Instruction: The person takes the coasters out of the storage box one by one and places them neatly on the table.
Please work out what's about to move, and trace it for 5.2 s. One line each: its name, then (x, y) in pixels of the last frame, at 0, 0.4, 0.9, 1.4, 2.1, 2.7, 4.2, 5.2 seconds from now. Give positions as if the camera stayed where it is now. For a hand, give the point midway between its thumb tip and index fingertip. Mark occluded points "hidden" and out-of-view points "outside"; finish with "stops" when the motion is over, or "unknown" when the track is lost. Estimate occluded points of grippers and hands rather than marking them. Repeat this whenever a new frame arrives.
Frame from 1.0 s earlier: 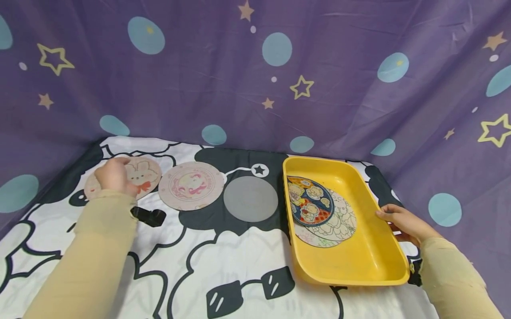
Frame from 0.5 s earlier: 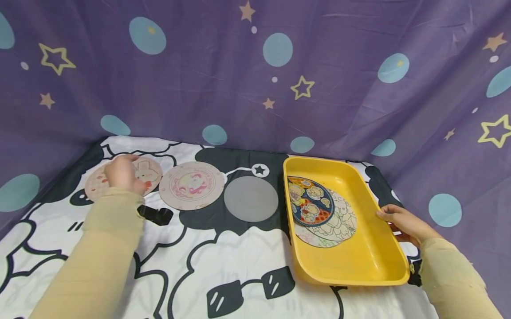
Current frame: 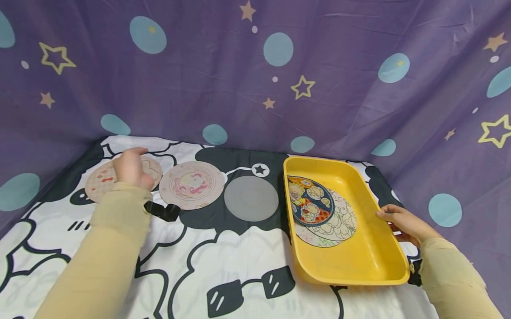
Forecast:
left hand: (130, 150) (137, 147) (144, 146) (163, 141) (180, 139) (197, 140) (243, 149) (268, 159)

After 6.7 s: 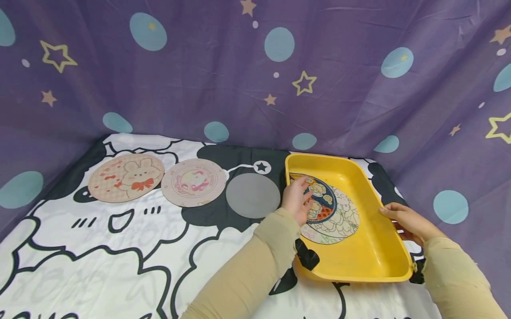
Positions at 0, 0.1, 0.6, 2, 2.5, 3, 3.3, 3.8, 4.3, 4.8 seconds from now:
left hand: (299, 177) (300, 178) (302, 184) (317, 203) (317, 200) (315, 198) (310, 200) (309, 204) (310, 205) (309, 200)

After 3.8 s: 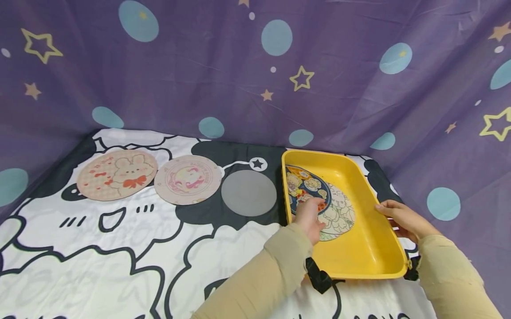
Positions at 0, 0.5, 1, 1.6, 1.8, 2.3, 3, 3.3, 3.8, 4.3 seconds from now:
left hand: (306, 202) (307, 203) (306, 198) (308, 197) (306, 198) (303, 198) (303, 194) (302, 193) (295, 197) (292, 195)

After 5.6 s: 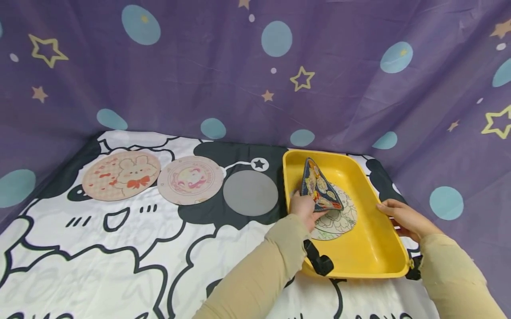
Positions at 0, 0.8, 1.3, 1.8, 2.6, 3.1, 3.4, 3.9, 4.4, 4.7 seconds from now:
dark blue cartoon bear coaster: (319, 189) (328, 186) (326, 184) (322, 185) (312, 180) (295, 184) (285, 187) (272, 200) (262, 208) (256, 210)
left hand: (299, 192) (307, 191) (309, 189) (304, 190) (294, 187) (276, 191) (266, 197) (252, 208) (241, 215) (235, 218)

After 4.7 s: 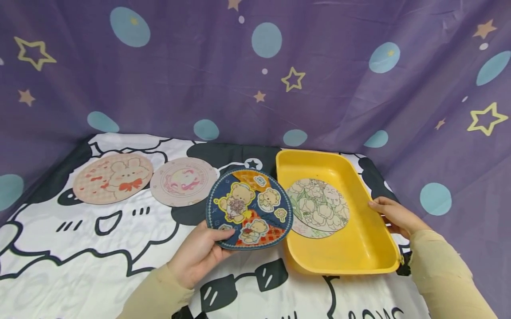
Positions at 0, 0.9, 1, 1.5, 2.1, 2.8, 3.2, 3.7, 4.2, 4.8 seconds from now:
dark blue cartoon bear coaster: (249, 210) (233, 220) (233, 220) (235, 235) (243, 250) (244, 255) (242, 257) stops
left hand: (228, 218) (212, 228) (212, 229) (214, 239) (221, 249) (224, 251) (214, 249) (212, 255) (212, 256) (200, 240)

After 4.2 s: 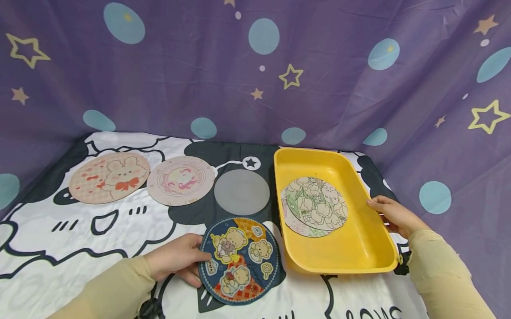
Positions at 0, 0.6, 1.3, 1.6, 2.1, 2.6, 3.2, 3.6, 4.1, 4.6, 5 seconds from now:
left hand: (208, 256) (197, 239) (202, 227) (209, 218) (229, 205) (248, 193) (265, 183) (275, 177) (281, 173) (287, 170) (288, 166)

